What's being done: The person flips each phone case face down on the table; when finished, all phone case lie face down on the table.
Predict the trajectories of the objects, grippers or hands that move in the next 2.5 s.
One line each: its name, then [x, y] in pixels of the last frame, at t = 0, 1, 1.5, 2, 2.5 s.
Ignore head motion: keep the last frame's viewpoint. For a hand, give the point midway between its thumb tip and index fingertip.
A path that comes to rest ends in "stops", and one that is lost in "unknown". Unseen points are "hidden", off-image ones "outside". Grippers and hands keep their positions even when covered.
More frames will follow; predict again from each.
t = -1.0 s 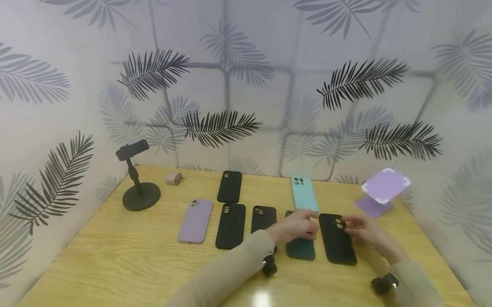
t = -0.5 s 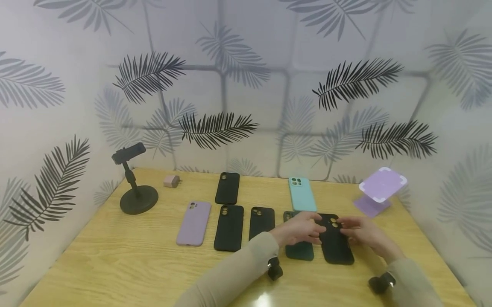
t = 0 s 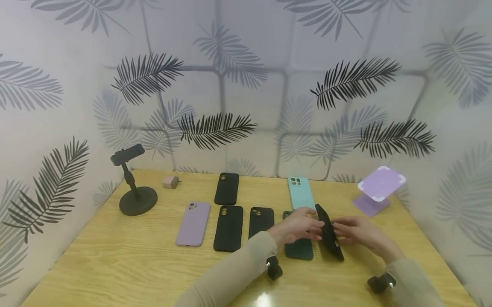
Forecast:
right hand: [326, 218] [328, 213] [333, 220] [335, 226] [334, 225]

